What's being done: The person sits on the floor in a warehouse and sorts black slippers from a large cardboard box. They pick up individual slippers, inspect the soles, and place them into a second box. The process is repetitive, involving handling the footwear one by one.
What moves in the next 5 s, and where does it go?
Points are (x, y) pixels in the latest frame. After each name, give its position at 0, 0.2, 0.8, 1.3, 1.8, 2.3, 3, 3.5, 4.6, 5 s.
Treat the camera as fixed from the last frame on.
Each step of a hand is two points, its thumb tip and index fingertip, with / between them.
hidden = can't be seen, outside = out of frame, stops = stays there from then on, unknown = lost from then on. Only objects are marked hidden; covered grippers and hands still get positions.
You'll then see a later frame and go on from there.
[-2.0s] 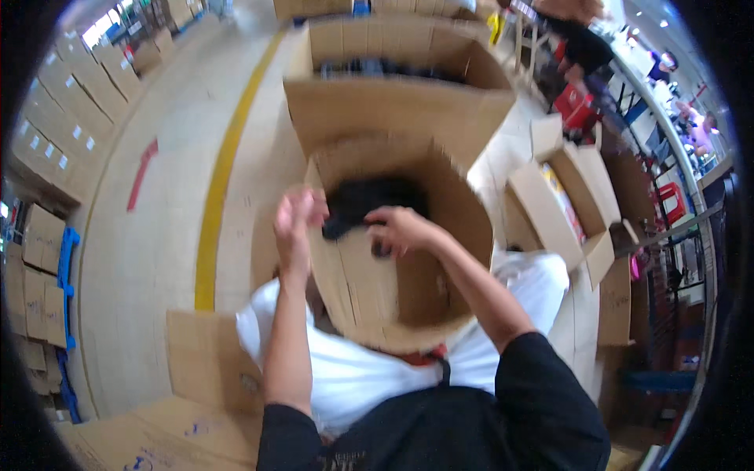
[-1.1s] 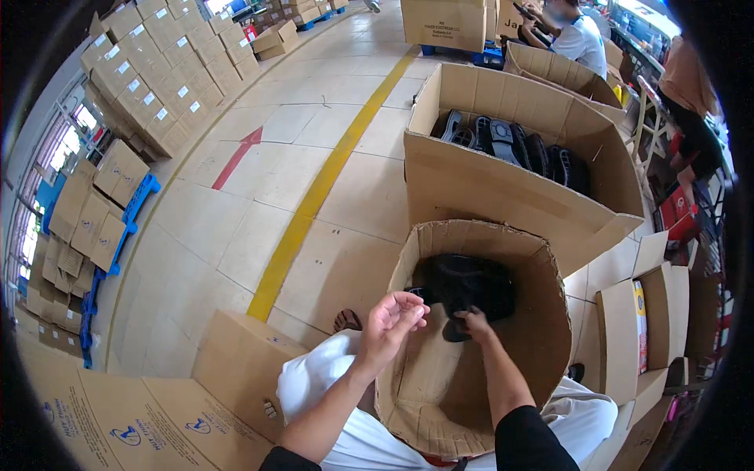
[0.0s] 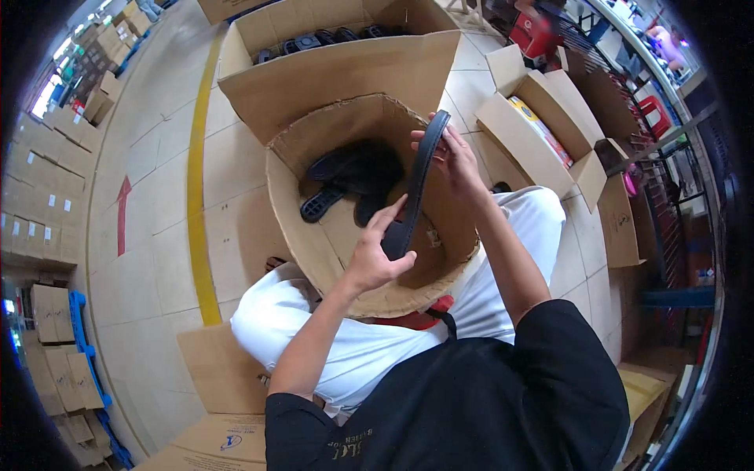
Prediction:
black slipper sole: (416, 186) (415, 188) (408, 204) (339, 185) (357, 200) outside hidden hidden hidden hidden
black slipper sole: hidden hidden hidden hidden hidden hidden hidden hidden (385, 171) (419, 214)
left hand: (416, 256)/(404, 199) (416, 256)/(404, 201) (401, 260)/(388, 189) (279, 185)/(303, 185) (261, 189)/(307, 197) (231, 188)/(272, 194) (255, 188)/(288, 199) (253, 189)/(286, 201) (331, 178)/(329, 187) (393, 199)/(407, 200)
right hand: (445, 127)/(431, 118) (446, 128)/(426, 120) (420, 166)/(408, 166) (418, 180)/(401, 198) (413, 169)/(403, 168) (451, 9)/(440, 19) (336, 249)/(320, 229) (415, 252)/(418, 249) (410, 160)/(402, 144) (433, 134)/(427, 117)

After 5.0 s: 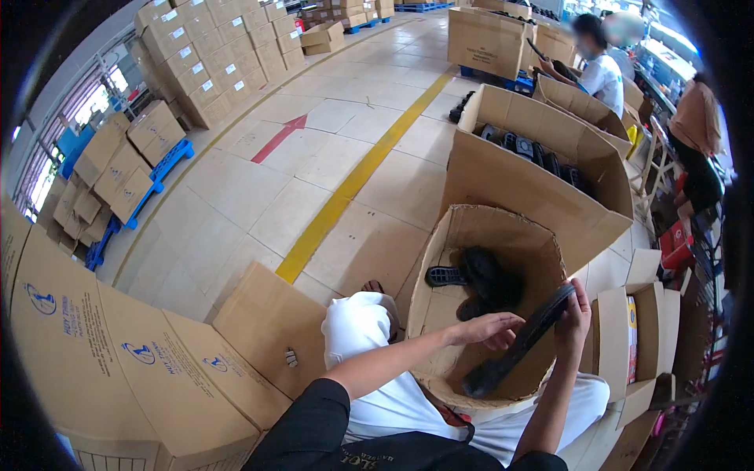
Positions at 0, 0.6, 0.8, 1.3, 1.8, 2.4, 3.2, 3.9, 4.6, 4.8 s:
black slipper sole: (521, 340) (517, 327) (508, 302) (491, 275) (539, 237) hidden hidden hidden hidden hidden
black slipper sole: hidden hidden hidden hidden hidden (548, 258) (477, 276) (492, 309) (518, 349) (512, 360)
left hand: (516, 317)/(519, 324) (513, 333)/(520, 309) (495, 292)/(512, 280) (446, 234)/(479, 257) (427, 217)/(444, 226) (450, 234)/(457, 243) (453, 258)/(452, 260) (488, 306)/(477, 292) (489, 412)/(501, 361) (489, 424)/(511, 360)
right hand: (572, 291)/(574, 276) (560, 290)/(556, 281) (537, 302)/(531, 303) (537, 294)/(525, 298) (604, 231)/(594, 230) (512, 309)/(554, 271) (486, 294)/(493, 278) (487, 314)/(498, 310) (565, 306)/(560, 287) (546, 311)/(537, 297)

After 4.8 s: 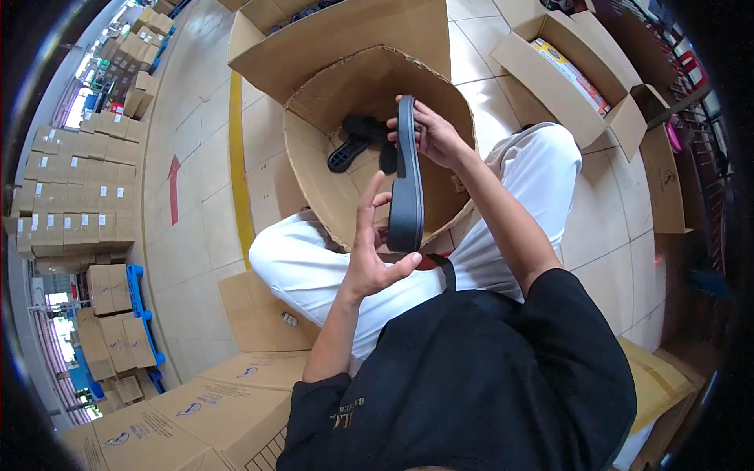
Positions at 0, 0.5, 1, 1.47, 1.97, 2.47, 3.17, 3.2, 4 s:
black slipper sole: (406, 174) (357, 151) (412, 185) (399, 185) (411, 198) hidden hidden hidden hidden
left hand: (416, 252)/(380, 178) (282, 166)/(320, 160) (279, 187)/(301, 181) (291, 180)/(310, 177) (294, 179)/(313, 177) (294, 180)/(314, 177) (305, 175)/(321, 173) (307, 172)/(322, 171) (333, 180)/(333, 180)
right hand: (413, 107)/(397, 104) (417, 122)/(407, 138) (422, 126)/(414, 119) (413, 125)/(405, 119) (424, 140)/(417, 134) unknown

